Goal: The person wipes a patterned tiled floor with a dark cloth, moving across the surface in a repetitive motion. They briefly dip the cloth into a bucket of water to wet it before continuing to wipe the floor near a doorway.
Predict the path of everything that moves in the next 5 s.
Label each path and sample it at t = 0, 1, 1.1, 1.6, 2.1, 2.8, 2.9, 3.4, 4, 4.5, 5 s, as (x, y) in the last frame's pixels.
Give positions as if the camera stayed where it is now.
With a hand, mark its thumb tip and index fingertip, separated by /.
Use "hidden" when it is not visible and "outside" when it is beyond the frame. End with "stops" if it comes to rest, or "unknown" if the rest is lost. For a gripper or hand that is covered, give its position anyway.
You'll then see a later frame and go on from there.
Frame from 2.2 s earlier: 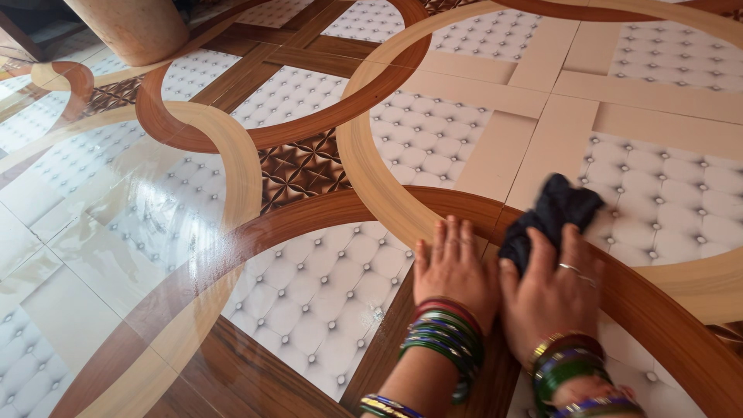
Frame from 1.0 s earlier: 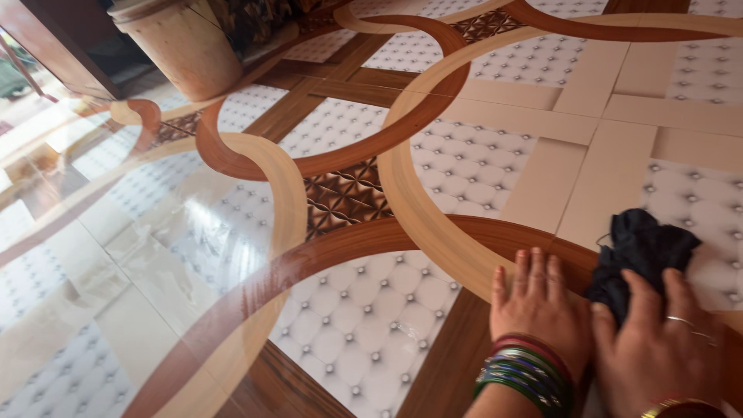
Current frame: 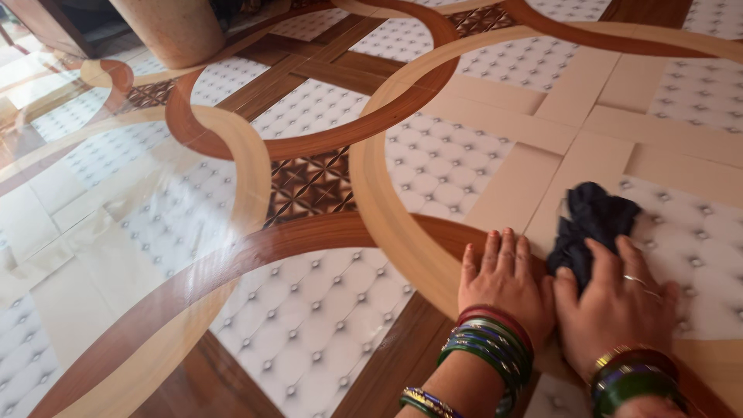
dark cleaning cloth: (592, 226) (531, 213) (568, 224) (691, 299) (494, 217) (413, 196) (407, 190) (297, 177) (407, 177) (391, 192) (317, 191)
left hand: (548, 279)/(516, 234) (504, 269)/(482, 231) (547, 282)/(521, 239) (617, 343)/(588, 287) (448, 271)/(431, 231) (353, 253)/(335, 217) (346, 242)/(331, 211) (279, 205)/(268, 181) (369, 206)/(359, 186) (334, 219)/(328, 195) (262, 234)/(256, 209)
right hand: (563, 273)/(598, 244) (510, 264)/(532, 227) (551, 279)/(576, 242) (628, 346)/(679, 322) (460, 269)/(492, 225) (387, 220)/(413, 200) (382, 215)/(407, 190) (279, 231)/(288, 181) (393, 206)/(411, 177) (362, 222)/(389, 198) (296, 223)/(320, 193)

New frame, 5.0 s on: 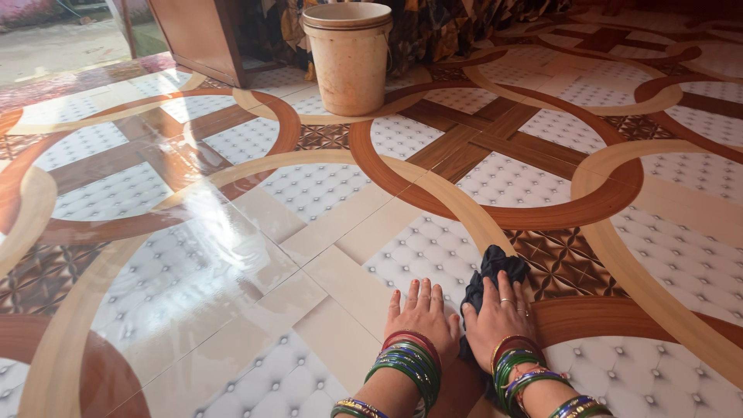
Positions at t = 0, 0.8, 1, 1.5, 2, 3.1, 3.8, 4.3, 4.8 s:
dark cleaning cloth: (493, 276) (454, 251) (406, 245) (494, 231) (608, 264) (384, 207) (483, 260) (429, 247) (428, 207)
left hand: (453, 318)/(432, 285) (425, 274)/(409, 247) (395, 269)/(380, 241) (475, 258)/(452, 236) (530, 265)/(508, 241) (378, 239)/(369, 218) (441, 281)/(430, 252) (370, 263)/(358, 237) (378, 234)/(367, 214)
right hand: (468, 305)/(491, 277) (434, 278)/(446, 253) (396, 296)/(398, 253) (478, 258)/(493, 232) (567, 275)/(604, 263) (385, 231)/(383, 211) (456, 285)/(481, 268) (397, 273)/(425, 247) (404, 225)/(423, 205)

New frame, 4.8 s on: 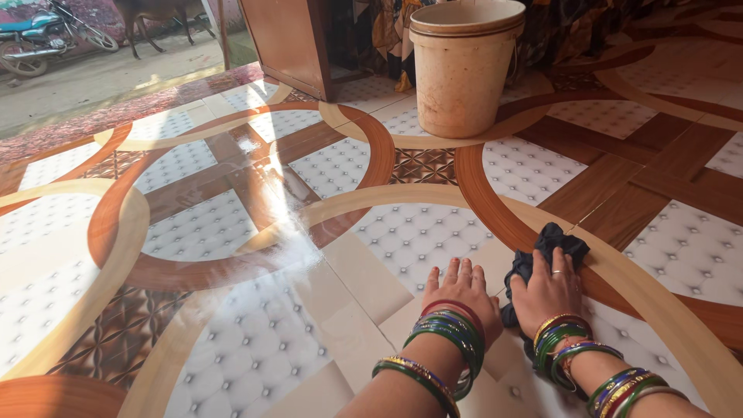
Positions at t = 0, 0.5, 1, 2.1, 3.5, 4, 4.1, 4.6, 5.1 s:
dark cleaning cloth: (548, 255) (411, 224) (469, 216) (454, 242) (331, 194) (356, 175) (359, 174) (437, 178) (542, 223)
left hand: (492, 297)/(472, 263) (389, 252)/(374, 227) (440, 250)/(421, 226) (415, 273)/(404, 248) (332, 228)/(319, 214) (345, 207)/(336, 189) (347, 210)/(338, 191) (426, 206)/(419, 192) (496, 241)/(489, 219)
right hand: (515, 275)/(539, 249) (397, 266)/(402, 231) (459, 244)/(470, 226) (425, 273)/(446, 250) (331, 221)/(335, 199) (348, 199)/(357, 181) (351, 201)/(361, 183) (430, 202)/(441, 184) (520, 242)/(547, 231)

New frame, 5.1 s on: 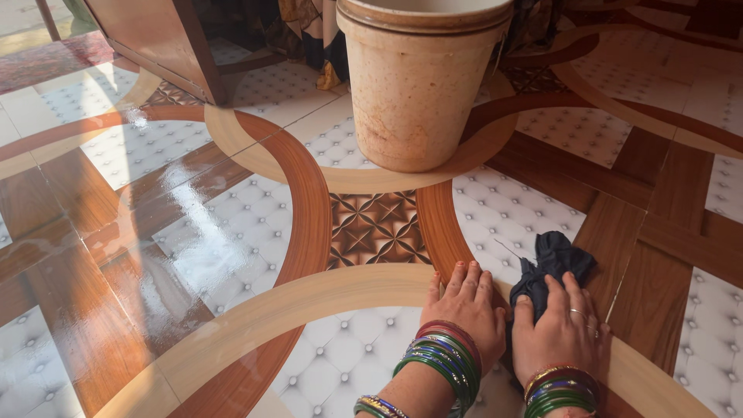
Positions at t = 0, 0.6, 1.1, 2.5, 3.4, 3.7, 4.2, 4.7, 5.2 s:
dark cleaning cloth: (549, 269) (414, 253) (358, 260) (247, 208) (313, 187) (287, 199) (322, 225) (430, 149) outside
left hand: (500, 309)/(482, 269) (360, 297)/(344, 261) (305, 327)/(291, 287) (244, 224)/(226, 202) (283, 207)/(270, 188) (272, 216)/(263, 197) (305, 249)/(301, 225) (342, 137)/(326, 120) (387, 73)/(365, 58)
right hand: (525, 298)/(554, 278) (376, 286)/(405, 258) (334, 304)/(354, 273) (241, 270)/(246, 218) (294, 220)/(308, 196) (282, 253)/(284, 213) (314, 295)/(327, 238) (462, 78)/(448, 106) outside

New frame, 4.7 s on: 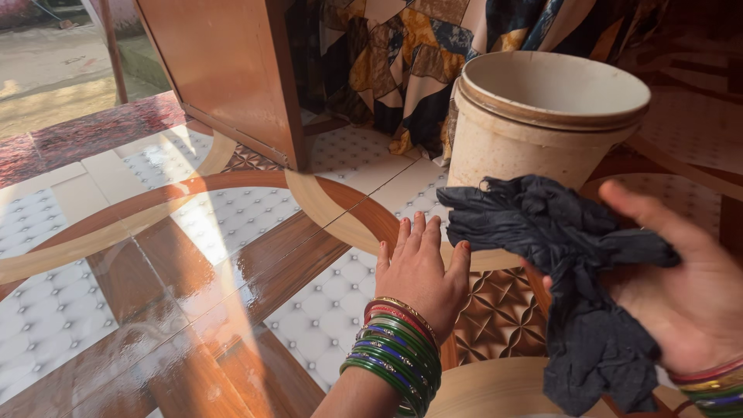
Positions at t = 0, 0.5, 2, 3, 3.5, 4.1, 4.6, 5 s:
dark cleaning cloth: (563, 261) (617, 48) (562, 103) (529, 138) (445, 261) (422, 308) (330, 271) (480, 305)
left hand: (463, 245)/(429, 218) (508, 180)/(468, 156) (513, 122)/(483, 100) (432, 171)/(411, 153) (416, 280)/(404, 259) (394, 315)/(377, 295) (349, 286)/(325, 263) (417, 331)/(395, 300)
right hand: (620, 202)/(570, 212) (618, 8)/(609, 23) (552, 101)/(544, 84) (529, 134)/(522, 107) (456, 278)/(448, 251) (425, 347)/(431, 295) (331, 328)/(321, 281) (476, 339)/(483, 314)

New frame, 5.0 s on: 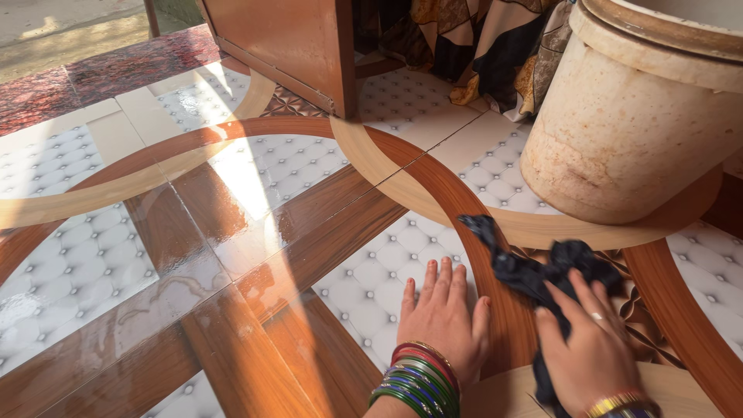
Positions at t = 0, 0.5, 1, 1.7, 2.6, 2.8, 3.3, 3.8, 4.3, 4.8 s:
dark cleaning cloth: (550, 276) (447, 261) (311, 288) (270, 230) (238, 210) (237, 196) (333, 188) (369, 205) (376, 206) (320, 193)
left hand: (482, 300)/(455, 264) (409, 310)/(381, 277) (325, 317)/(301, 286) (282, 282)/(252, 259) (229, 265)/(204, 243) (238, 236)/(219, 218) (328, 247)/(298, 218) (331, 252)/(301, 225) (330, 236)/(303, 212) (307, 218)/(284, 199)
right hand: (544, 314)/(551, 287) (413, 301)/(430, 260) (297, 385)/(290, 318) (278, 279)/(269, 251) (221, 253)/(232, 231) (236, 228)/(245, 210) (321, 208)/(344, 179) (359, 232)/(373, 212) (367, 235)/(383, 210) (312, 245)/(311, 211)

